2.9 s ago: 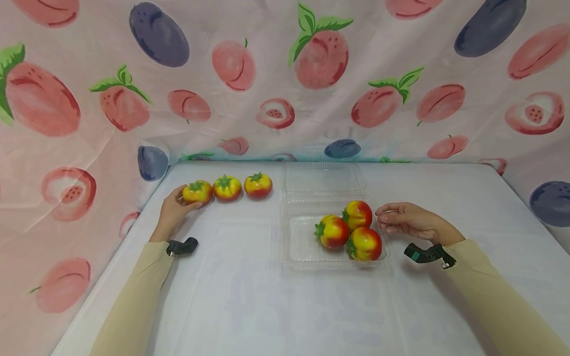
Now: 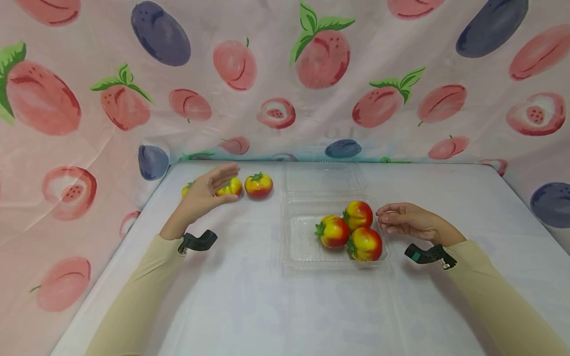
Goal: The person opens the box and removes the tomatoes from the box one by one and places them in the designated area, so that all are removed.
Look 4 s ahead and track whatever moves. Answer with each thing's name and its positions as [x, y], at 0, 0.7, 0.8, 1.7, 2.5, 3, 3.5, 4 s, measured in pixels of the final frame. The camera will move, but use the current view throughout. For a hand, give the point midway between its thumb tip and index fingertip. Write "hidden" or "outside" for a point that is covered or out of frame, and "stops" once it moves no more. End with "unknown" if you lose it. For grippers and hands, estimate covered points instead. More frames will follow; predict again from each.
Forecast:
left hand: [240, 181] [274, 188] [279, 189] [319, 203] [330, 215] [331, 221] [333, 223] [333, 225]

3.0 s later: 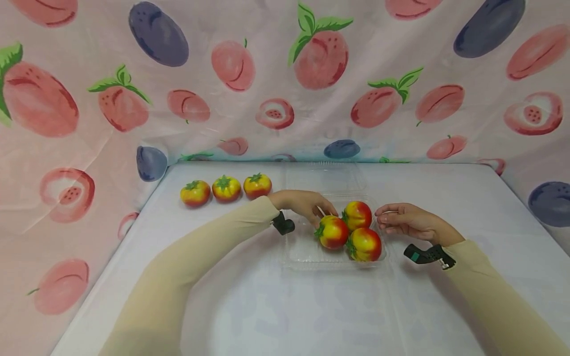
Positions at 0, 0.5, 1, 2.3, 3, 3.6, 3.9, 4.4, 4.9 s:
yellow-red tomato: [332, 232] [334, 233] [334, 236] [332, 237] [332, 237] [332, 238] [332, 242] stops
left hand: [330, 222] [332, 224] [332, 226] [328, 230] [328, 232] [328, 231] [328, 235] [329, 240] [332, 239]

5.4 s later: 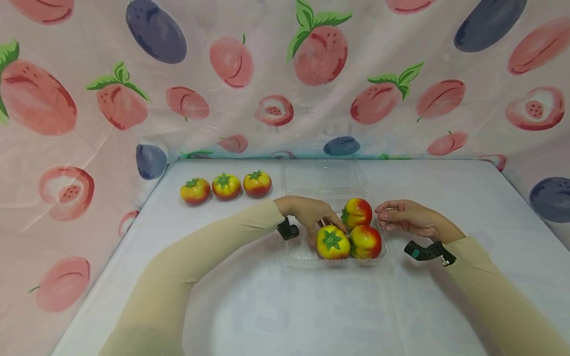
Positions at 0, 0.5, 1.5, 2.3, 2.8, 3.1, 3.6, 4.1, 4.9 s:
yellow-red tomato: [333, 242] [333, 242] [332, 237] [318, 216] [304, 199] [294, 190] [271, 187] [249, 181] [226, 185]
left hand: [332, 239] [333, 239] [331, 233] [318, 215] [303, 199] [292, 192] [271, 188] [249, 182] [226, 186]

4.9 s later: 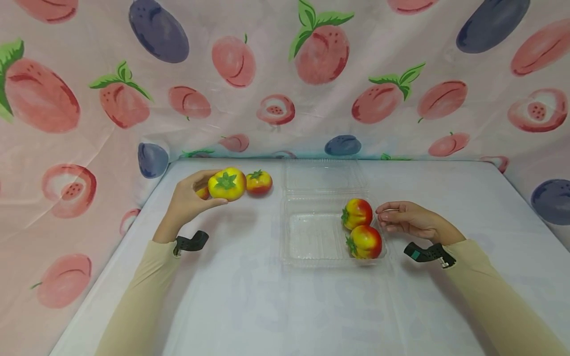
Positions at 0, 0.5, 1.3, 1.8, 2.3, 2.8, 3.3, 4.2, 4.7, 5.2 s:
yellow-red tomato: [227, 184] [206, 186] [176, 191] [169, 197] [169, 205] stops
left hand: [227, 186] [207, 188] [176, 192] [168, 198] [168, 206] [169, 207] [171, 206] [168, 205] [162, 200] [159, 189]

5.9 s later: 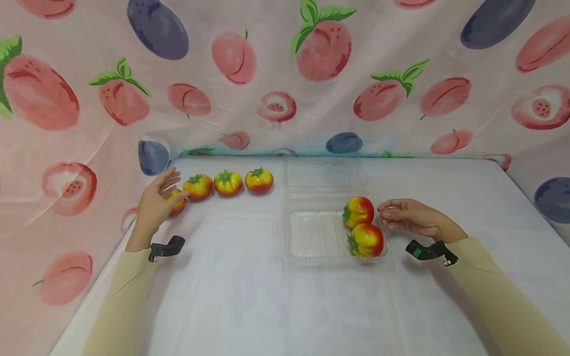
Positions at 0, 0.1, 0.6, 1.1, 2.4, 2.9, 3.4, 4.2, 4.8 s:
left hand: [186, 179] [192, 178] [229, 177] [267, 178] [348, 212] [363, 228] [368, 236] [365, 235] [362, 236]

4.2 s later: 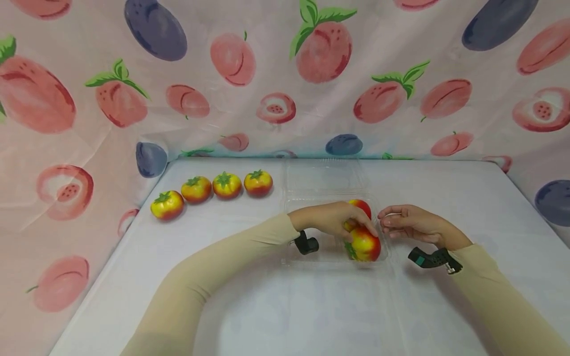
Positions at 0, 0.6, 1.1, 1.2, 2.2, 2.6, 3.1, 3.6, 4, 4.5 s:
left hand: [366, 239] [363, 239] [359, 239] [358, 239] [352, 238] stops

